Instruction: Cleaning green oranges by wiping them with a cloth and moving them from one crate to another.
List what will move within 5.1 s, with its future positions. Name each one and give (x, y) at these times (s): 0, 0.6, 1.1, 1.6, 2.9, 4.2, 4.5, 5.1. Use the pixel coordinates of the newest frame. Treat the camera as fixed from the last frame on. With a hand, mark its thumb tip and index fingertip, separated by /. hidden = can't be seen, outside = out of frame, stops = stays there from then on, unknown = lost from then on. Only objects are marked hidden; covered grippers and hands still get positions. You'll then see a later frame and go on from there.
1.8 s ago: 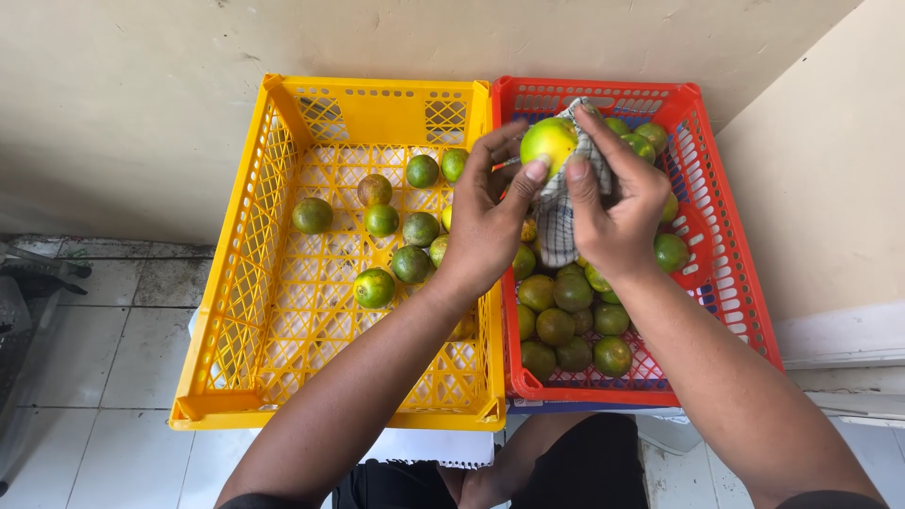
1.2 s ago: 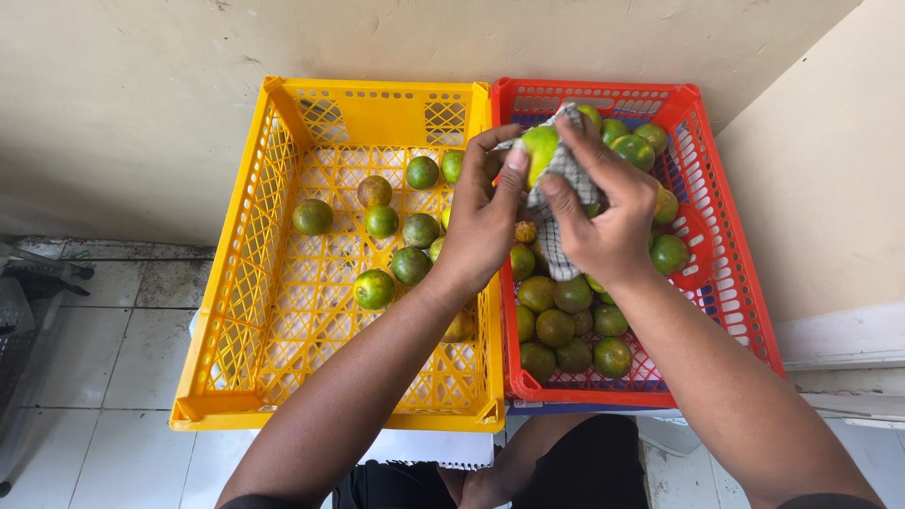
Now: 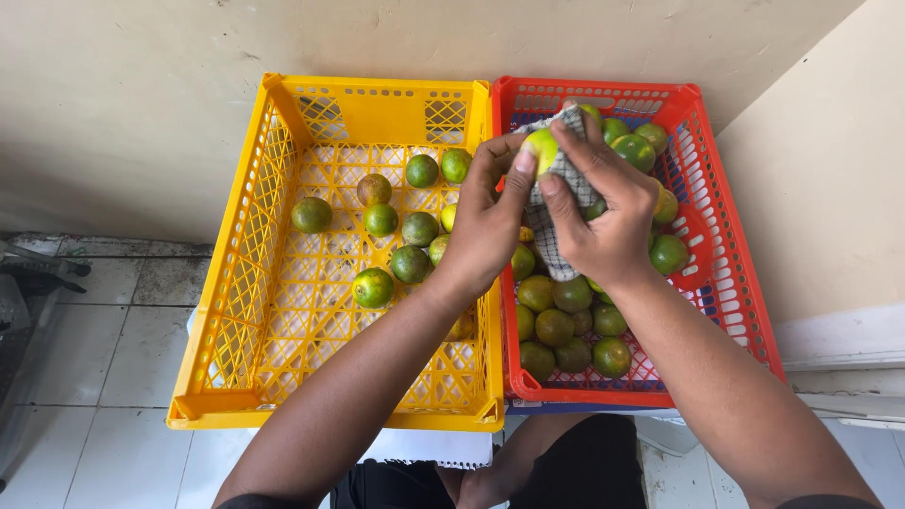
checkered cloth: (560, 189) (553, 187) (559, 206) (562, 214) (564, 183) (556, 185) (554, 203) (557, 191)
yellow-green orange: (543, 153) (532, 154) (544, 152) (545, 158) (535, 150) (529, 155) stops
left hand: (522, 159)/(529, 134) (501, 147)/(520, 131) (546, 168)/(519, 125) (544, 174)/(558, 126) (525, 156)/(525, 134) (494, 149)/(524, 133) (486, 147)/(525, 137) (490, 147)/(515, 142)
right hand: (549, 178)/(554, 124) (531, 182)/(542, 127) (570, 158)/(567, 108) (580, 158)/(563, 112) (543, 176)/(557, 128) (537, 174)/(542, 126) (556, 159)/(550, 125) (535, 173)/(541, 126)

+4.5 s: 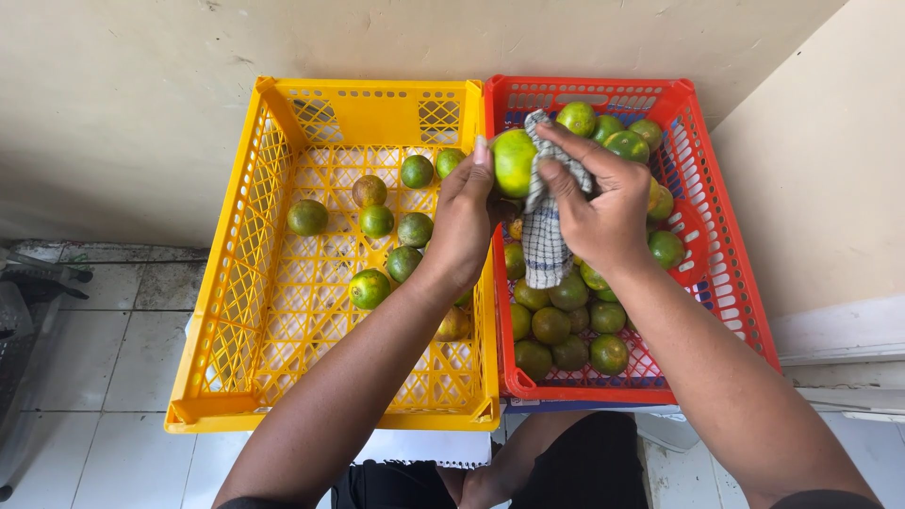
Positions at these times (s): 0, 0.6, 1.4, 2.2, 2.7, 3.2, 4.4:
left hand: (478, 147)/(517, 136) (481, 147)/(507, 142) (526, 170)/(519, 125) (501, 155)/(506, 129) (497, 155)/(508, 132) (495, 155)/(519, 143) (511, 157)/(512, 116)
right hand: (546, 158)/(541, 124) (525, 172)/(531, 125) (559, 158)/(543, 125) (530, 172)/(528, 124) (535, 165)/(527, 128) (524, 180)/(535, 123) (530, 179)/(537, 129)

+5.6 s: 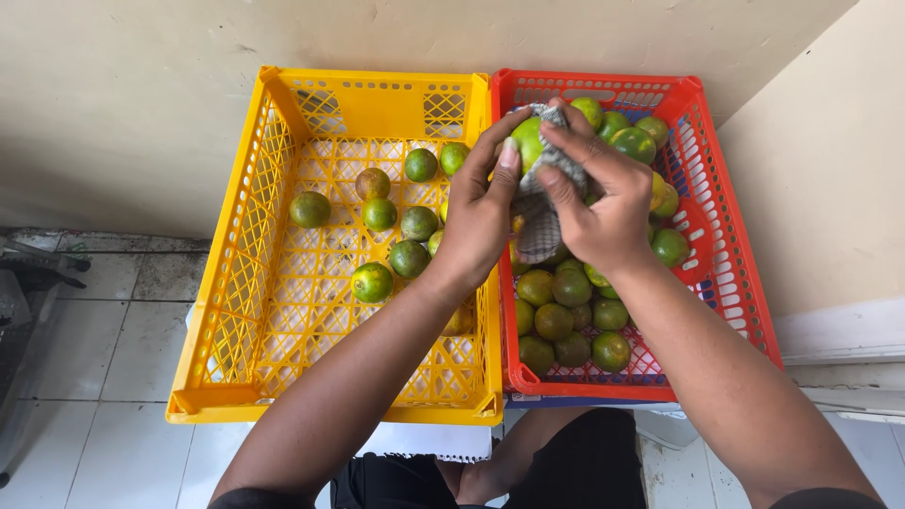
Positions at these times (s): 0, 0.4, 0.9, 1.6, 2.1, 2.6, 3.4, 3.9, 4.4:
checkered cloth: (547, 184) (555, 186) (559, 179) (544, 217) (591, 286) (578, 230) (567, 200) (573, 198) (575, 181)
yellow-green orange: (532, 144) (534, 147) (533, 148) (453, 154) (436, 187) stops
green orange: (518, 254) (518, 254) (518, 254) (518, 254) (518, 254) (519, 256) (523, 158) (528, 154) (536, 161)
left hand: (509, 147)/(526, 106) (514, 154)/(525, 116) (522, 153)/(519, 121) (463, 161)/(455, 132) (451, 196)/(441, 183) (477, 211)/(472, 190) (530, 151)/(507, 144) (528, 154)/(519, 142) (540, 164)/(525, 144)
right hand: (544, 166)/(542, 123) (545, 171)/(551, 125) (547, 167)/(538, 132) (552, 173)/(537, 157) (545, 232)/(531, 219) (516, 278)/(526, 261) (523, 180)/(536, 135) (583, 143)/(575, 123) (587, 138)/(590, 90)

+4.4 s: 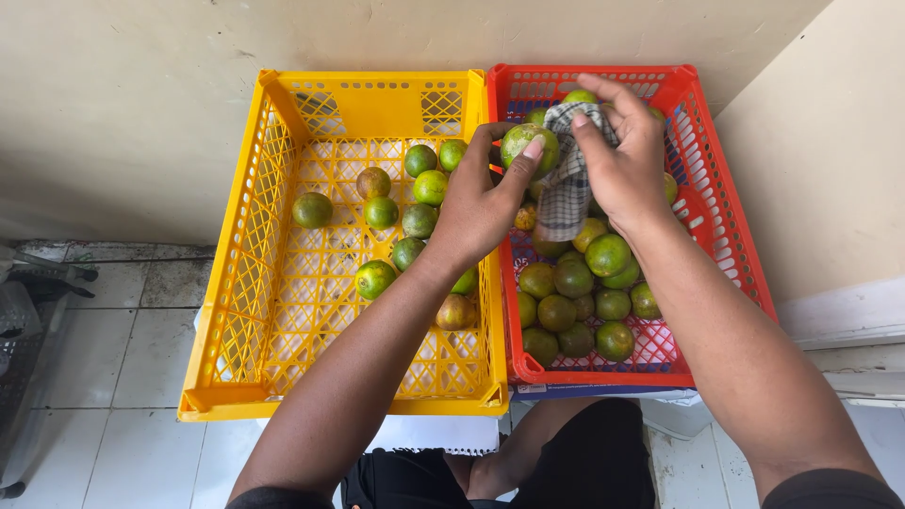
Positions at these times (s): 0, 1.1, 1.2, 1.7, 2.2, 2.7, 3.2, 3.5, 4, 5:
checkered cloth: (568, 170) (571, 163) (569, 163) (570, 197) (539, 158) (538, 185) (556, 195) (545, 174) (546, 166) (549, 185)
green orange: (529, 150) (527, 148) (526, 147) (544, 160) (510, 145) (520, 141) (545, 147) (527, 136) (527, 136) (533, 141)
left hand: (533, 153)/(518, 135) (527, 140)/(514, 123) (526, 140)/(513, 123) (546, 161)/(536, 142) (507, 136)/(525, 130) (533, 154)/(513, 130) (557, 175)/(536, 118) (535, 147)/(520, 98) stops
right hand: (579, 127)/(581, 78) (570, 116)/(566, 125) (588, 102)/(580, 132) (580, 102)/(568, 128) (544, 171)/(519, 122) (541, 153)/(527, 114) (596, 133)/(572, 106) (566, 145)/(541, 101) (571, 140)/(540, 91) (584, 136)/(538, 97)

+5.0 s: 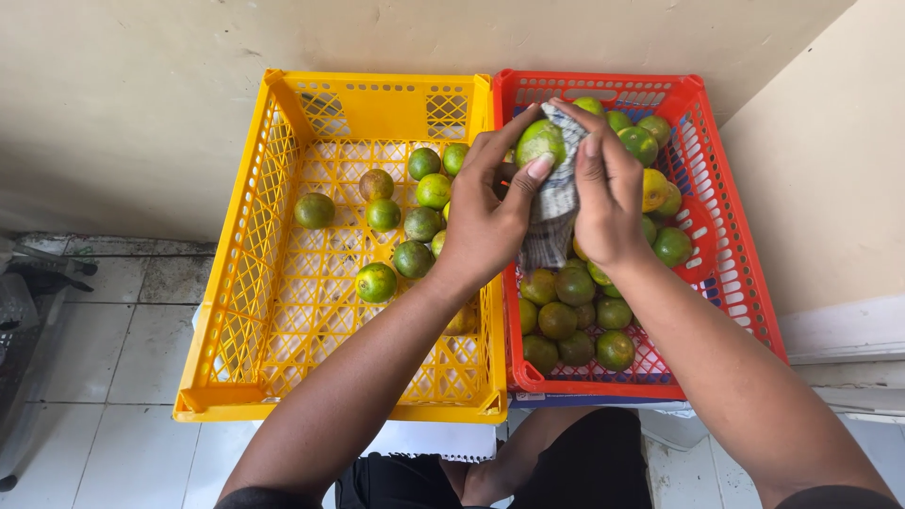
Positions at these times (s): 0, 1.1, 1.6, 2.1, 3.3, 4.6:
checkered cloth: (556, 191) (548, 198) (544, 193) (539, 178) (565, 192) (531, 184)
green orange: (540, 147) (528, 150) (523, 148) (507, 161) (553, 167) (509, 146)
left hand: (540, 158)/(532, 105) (529, 150)/(519, 116) (522, 150)/(517, 113) (458, 136)/(494, 134) (565, 179)/(547, 127) (491, 138)/(494, 121)
right hand: (592, 143)/(546, 103) (567, 136)/(536, 107) (547, 153)/(527, 115) (541, 168)/(516, 123) (592, 141)/(551, 109) (526, 166)/(512, 115)

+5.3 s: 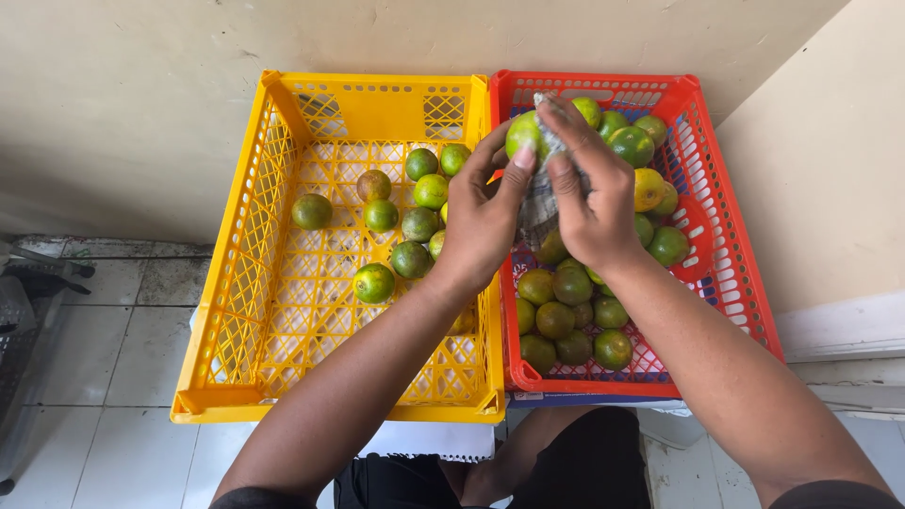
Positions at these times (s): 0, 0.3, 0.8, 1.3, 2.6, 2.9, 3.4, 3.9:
left hand: (528, 161)/(524, 126) (514, 155)/(511, 108) (512, 151)/(514, 114) (528, 154)/(523, 117) (509, 154)/(517, 118) (543, 174)/(514, 117) (537, 171)/(533, 127) (524, 167)/(517, 127)
right hand: (548, 159)/(541, 111) (542, 162)/(533, 100) (533, 163)/(529, 105) (563, 153)/(542, 103) (518, 174)/(513, 126) (565, 144)/(542, 103) (559, 151)/(542, 109) (569, 148)/(541, 108)

